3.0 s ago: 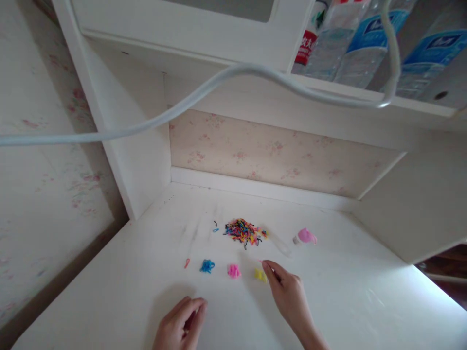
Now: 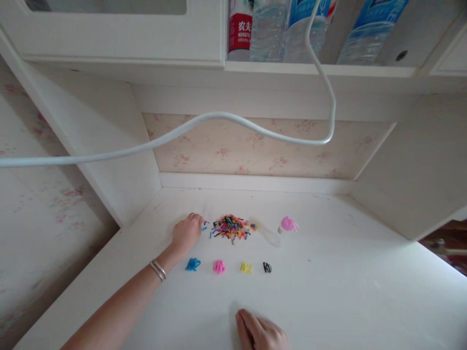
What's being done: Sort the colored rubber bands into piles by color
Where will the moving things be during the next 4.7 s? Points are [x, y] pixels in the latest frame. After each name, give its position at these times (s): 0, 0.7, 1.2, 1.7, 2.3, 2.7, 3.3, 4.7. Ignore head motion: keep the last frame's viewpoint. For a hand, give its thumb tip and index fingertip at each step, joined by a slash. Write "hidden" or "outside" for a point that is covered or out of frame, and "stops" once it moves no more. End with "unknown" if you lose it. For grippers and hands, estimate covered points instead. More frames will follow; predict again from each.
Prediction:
black rubber band: hidden hidden hidden hidden hidden [247, 235] [260, 240] [272, 271]
blue rubber band: hidden [202, 222] [203, 254] hidden hidden hidden hidden hidden
left hand: [201, 218]/[200, 221] [203, 223]/[201, 225] [213, 260]/[210, 267] [201, 267]/[200, 274] [170, 290]/[158, 315] [168, 291]/[157, 315] [169, 291]/[159, 314] [178, 295]/[166, 318]

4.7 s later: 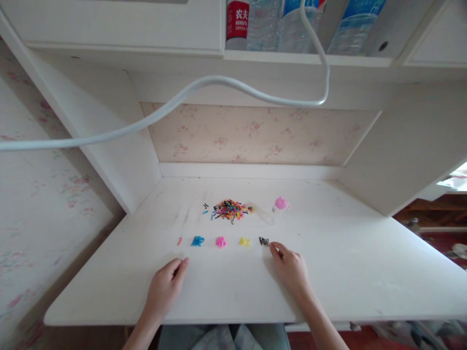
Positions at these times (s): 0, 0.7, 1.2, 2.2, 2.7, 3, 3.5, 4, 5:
black rubber band: [205, 204] [205, 204] [205, 204] [205, 204] [205, 204] [205, 204] [205, 204] [205, 204] [192, 209]
black rubber band: hidden [233, 222] [266, 225] [267, 242] hidden hidden hidden hidden hidden
left hand: [188, 262]/[179, 280] [185, 261]/[178, 279] [186, 262]/[178, 279] [188, 264]/[179, 281] [188, 264]/[179, 281] [189, 263]/[180, 281] [191, 258]/[184, 275] [202, 207]/[205, 203] [190, 210]/[193, 210]
right hand: [273, 246]/[269, 246] [234, 224]/[234, 225] [266, 229]/[263, 229] [272, 246]/[268, 245] [262, 251]/[259, 242] [260, 251]/[257, 243] [265, 250]/[262, 248] stops

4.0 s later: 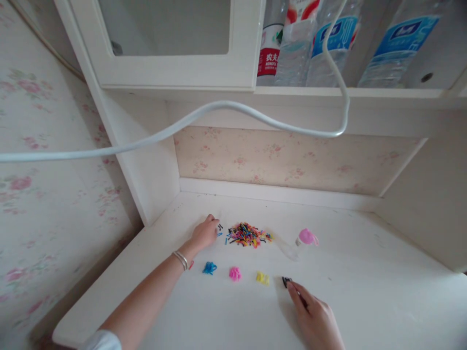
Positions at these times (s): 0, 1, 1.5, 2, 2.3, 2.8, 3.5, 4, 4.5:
black rubber band: [220, 226] [207, 230] [277, 279] [294, 284] hidden hidden hidden hidden hidden
left hand: [217, 229]/[221, 224] [205, 231]/[208, 232] [275, 282]/[277, 286] [289, 288]/[290, 292] [278, 297]/[278, 301] [212, 307]/[210, 308] [213, 313]/[213, 315] stops
right hand: [291, 289]/[286, 287] [291, 293]/[287, 289] [306, 290]/[300, 291] [309, 291]/[300, 295] [311, 291]/[304, 296] [292, 287]/[298, 280] [282, 281]/[281, 268] [296, 291]/[287, 278] [295, 293]/[285, 288]

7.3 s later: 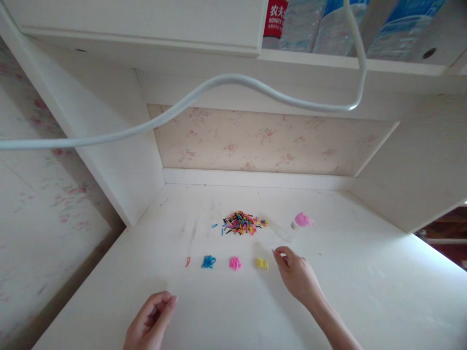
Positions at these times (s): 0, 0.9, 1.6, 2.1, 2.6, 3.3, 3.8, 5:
black rubber band: hidden [233, 232] [232, 228] [287, 260] [291, 267] hidden hidden hidden
left hand: [178, 300]/[172, 301] [229, 240]/[228, 241] [233, 230]/[229, 232] [280, 264]/[282, 265] [282, 266]/[283, 270] [288, 270]/[285, 272] [288, 269]/[286, 271] [196, 303]/[197, 299]
right hand: [277, 252]/[274, 256] [315, 271]/[309, 274] [315, 269]/[310, 271] [312, 274]/[304, 270] [308, 274]/[301, 275] [304, 276]/[298, 278] [305, 275]/[296, 274] [240, 234]/[239, 237]

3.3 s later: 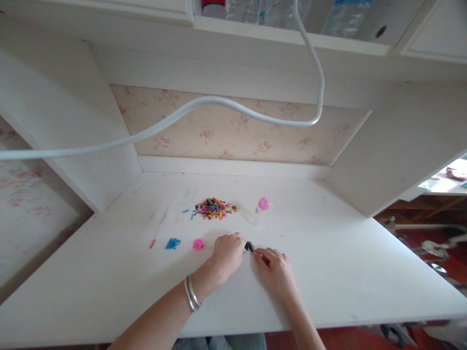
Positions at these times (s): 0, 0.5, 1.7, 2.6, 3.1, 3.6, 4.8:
blue rubber band: [193, 217] [193, 217] [193, 217] [193, 217] [193, 217] [193, 217] [182, 219]
black rubber band: hidden hidden [203, 216] [197, 213] [242, 239] hidden hidden
left hand: [243, 249]/[242, 250] [243, 248]/[243, 250] [144, 278]/[151, 275] [142, 282]/[151, 279] unknown
right hand: [258, 253]/[254, 256] [259, 253]/[252, 252] [203, 217]/[204, 221] [201, 214]/[198, 215] [247, 238]/[241, 240] [258, 245]/[249, 243] [265, 246]/[262, 245]

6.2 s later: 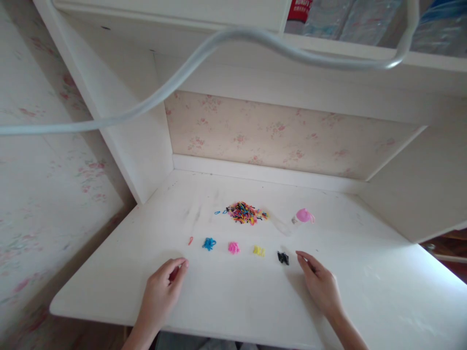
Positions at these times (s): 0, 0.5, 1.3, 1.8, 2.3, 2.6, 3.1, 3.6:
blue rubber band: [217, 212] [217, 212] [215, 224] [213, 244] hidden hidden hidden hidden
left hand: [186, 266]/[188, 264] [186, 271]/[187, 272] [187, 272]/[190, 273] [189, 273]/[191, 273] [189, 274]/[192, 274] [198, 254]/[199, 256] [224, 216]/[223, 214] [223, 211]/[223, 214]
right hand: [299, 258]/[295, 256] [219, 220]/[222, 223] [219, 226]/[219, 231] [217, 247]/[217, 254] [234, 269]/[234, 279] [272, 275]/[278, 300] [271, 287]/[273, 304] [273, 286]/[275, 305]

